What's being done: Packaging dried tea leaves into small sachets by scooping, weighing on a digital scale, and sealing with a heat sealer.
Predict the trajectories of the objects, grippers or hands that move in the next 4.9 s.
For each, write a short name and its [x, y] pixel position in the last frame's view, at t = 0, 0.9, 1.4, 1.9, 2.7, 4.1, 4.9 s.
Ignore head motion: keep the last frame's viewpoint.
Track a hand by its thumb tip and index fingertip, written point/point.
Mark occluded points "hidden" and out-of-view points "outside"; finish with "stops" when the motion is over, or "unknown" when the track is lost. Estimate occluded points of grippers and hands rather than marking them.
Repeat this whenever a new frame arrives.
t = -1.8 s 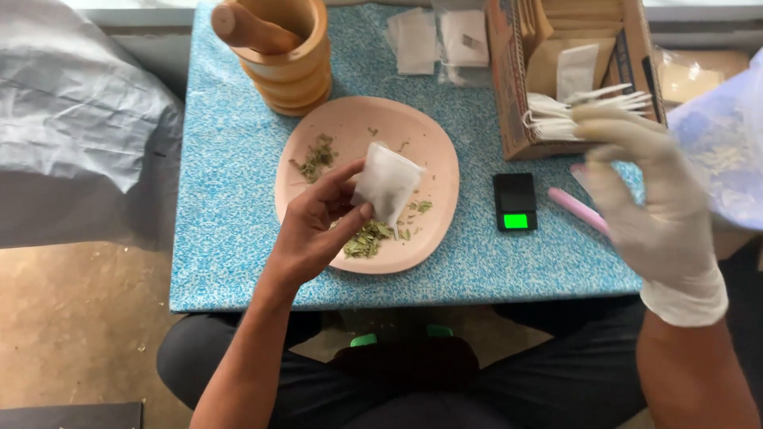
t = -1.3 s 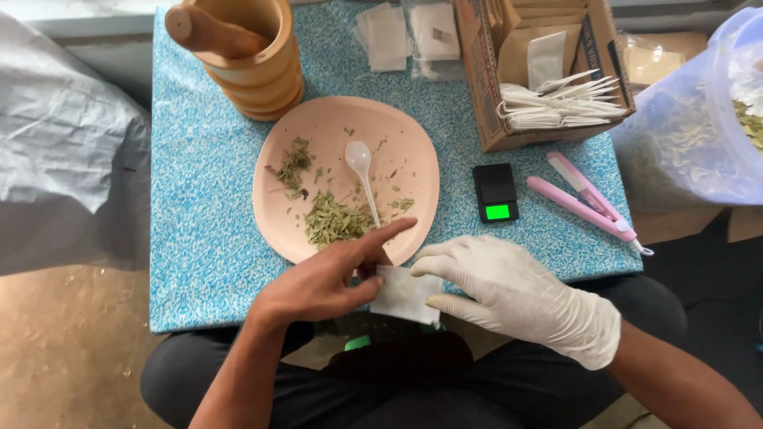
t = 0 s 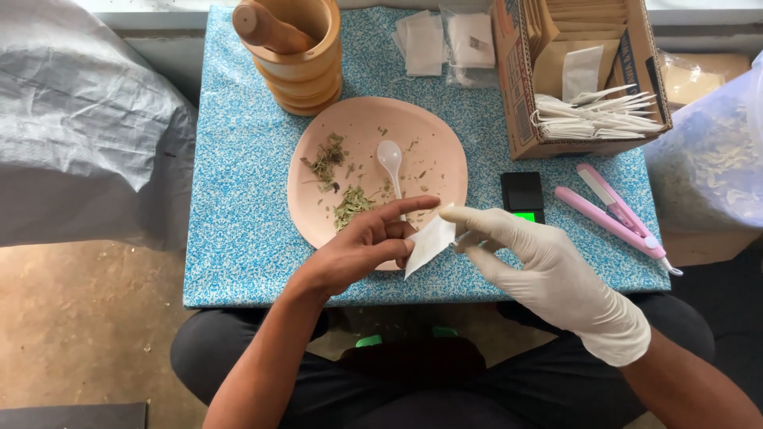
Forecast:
white filled tea sachet with string: [429, 243] [540, 190] [535, 197] [535, 197] [535, 197] [425, 241] [424, 233]
left hand: [415, 242]/[441, 201] [377, 211]/[396, 176] [379, 220]/[391, 177] [367, 215]/[377, 171] [316, 195]/[323, 155] [468, 256]/[462, 212] [408, 210]/[416, 198]
right hand: [465, 250]/[443, 211] [559, 184]/[563, 191] [578, 203]/[615, 177] [602, 225]/[636, 201] [584, 200]/[584, 186] [460, 237]/[444, 180] [448, 225]/[448, 230]

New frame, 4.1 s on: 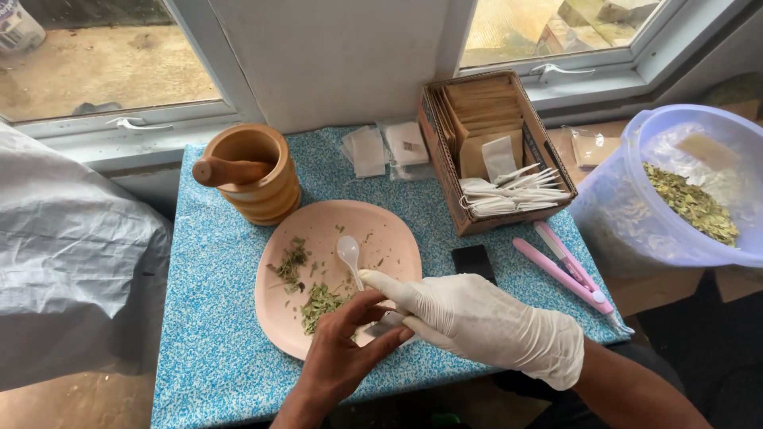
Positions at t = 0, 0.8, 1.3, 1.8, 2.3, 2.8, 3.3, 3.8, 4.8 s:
white filled tea sachet with string: [384, 324] [383, 316] [390, 306] [378, 309] [250, 279] [239, 279] [235, 280] [227, 284] [253, 275]
left hand: [413, 337]/[401, 296] [355, 300]/[363, 287] [359, 318]/[354, 309] [371, 309]/[378, 303] [236, 288]/[237, 282] [226, 288]/[224, 282] [223, 289]/[221, 284] [216, 293]/[215, 291] [238, 285]/[243, 275]
right hand: [400, 321]/[371, 274] [387, 311]/[391, 314] [401, 278]/[401, 290] [387, 287]/[386, 298] [373, 299]/[393, 276] [371, 317]/[386, 295] [370, 316]/[386, 297] [395, 277]/[404, 275] [537, 273]/[566, 240]

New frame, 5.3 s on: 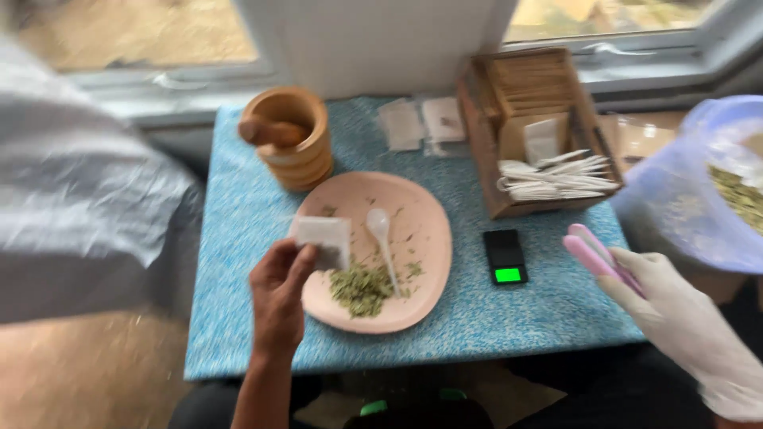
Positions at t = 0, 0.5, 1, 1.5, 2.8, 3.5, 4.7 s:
white filled tea sachet with string: [322, 242] [380, 258] [381, 234] [354, 223] [394, 242] [413, 258] [408, 266]
pink handheld heat sealer: [613, 271] [469, 257] [491, 224] [682, 194] [471, 235] [448, 246] [451, 253]
left hand: [310, 251]/[315, 246] [368, 268]/[374, 257] [371, 242]/[374, 233] [344, 231]/[348, 228] [385, 253]/[391, 243] [404, 263]/[409, 249] [399, 264]/[396, 242]
right hand: [597, 273]/[592, 278] [464, 270]/[441, 248] [488, 231]/[461, 212] [656, 199]/[606, 174] [468, 253]/[455, 225] [446, 262]/[438, 234] [443, 267]/[437, 235]

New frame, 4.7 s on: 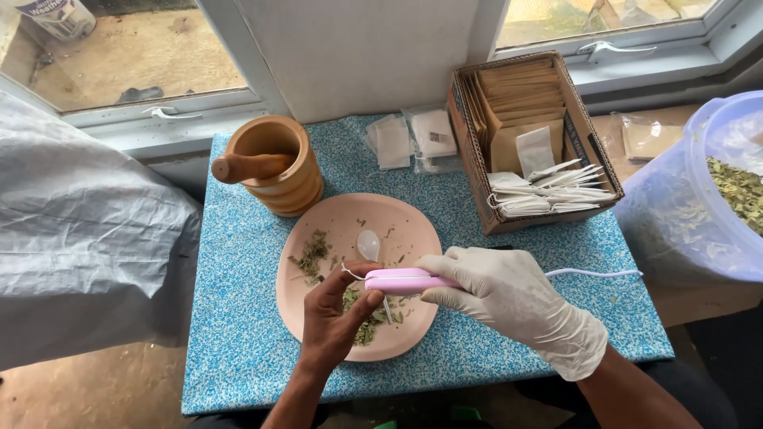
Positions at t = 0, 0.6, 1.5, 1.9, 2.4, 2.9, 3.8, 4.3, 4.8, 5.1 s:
white filled tea sachet with string: [391, 294] [394, 295] [397, 282] [398, 292] [399, 294] [400, 296] [403, 256] [406, 238] [408, 231] [408, 230]
pink handheld heat sealer: [432, 281] [433, 279] [437, 269] [434, 278] [434, 280] [435, 277] [438, 234] [441, 216] stops
left hand: [380, 293]/[379, 270] [383, 293]/[381, 270] [381, 289]/[387, 266] [389, 296]/[392, 275] [396, 300]/[395, 282] [395, 299]/[397, 291] [398, 255]/[395, 245] [400, 225]/[399, 222] [412, 226]/[411, 214] [411, 228]/[408, 214]
right hand: [426, 295]/[420, 261] [422, 300]/[420, 265] [434, 288]/[427, 252] [429, 296]/[416, 269] [426, 290]/[411, 273] [422, 286]/[407, 272] [430, 248]/[422, 227] [430, 225]/[430, 201] stops

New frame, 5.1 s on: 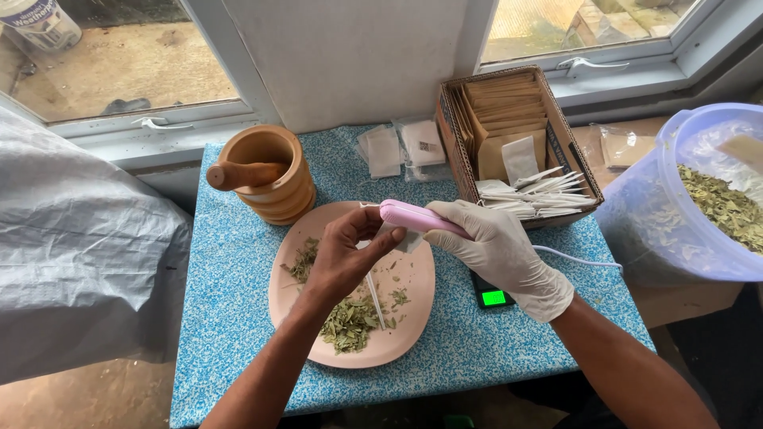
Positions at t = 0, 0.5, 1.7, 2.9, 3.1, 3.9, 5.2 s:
right hand: [427, 235]/[426, 208] [429, 236]/[423, 212] [428, 238]/[419, 217] [429, 239]/[418, 222] stops

